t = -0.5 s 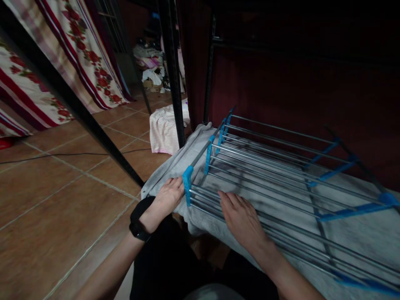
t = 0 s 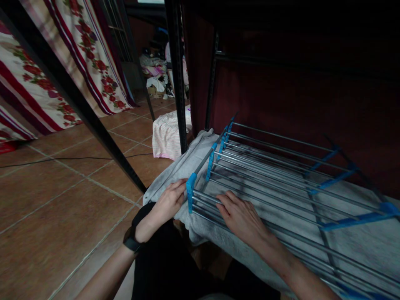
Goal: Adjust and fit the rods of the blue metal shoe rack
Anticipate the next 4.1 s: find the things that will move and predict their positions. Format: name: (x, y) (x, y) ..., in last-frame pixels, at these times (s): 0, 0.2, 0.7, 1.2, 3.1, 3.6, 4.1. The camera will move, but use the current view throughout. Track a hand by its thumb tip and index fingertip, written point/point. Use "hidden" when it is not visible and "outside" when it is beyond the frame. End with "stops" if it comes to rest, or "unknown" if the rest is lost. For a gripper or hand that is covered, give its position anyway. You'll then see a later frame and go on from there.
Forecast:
metal shoe rack with blue connectors: (276, 193) (276, 193) (278, 191) (278, 190) (269, 174) (268, 170) (272, 183)
left hand: (183, 193)/(192, 190) (186, 196)/(195, 183) (196, 191)/(193, 172) (197, 188)/(193, 170) unknown
right hand: (220, 205)/(216, 200) (220, 205)/(216, 202) (220, 203)/(217, 199) (222, 204)/(216, 198) (224, 204)/(225, 199) (221, 205)/(227, 202) (224, 208)/(229, 203)

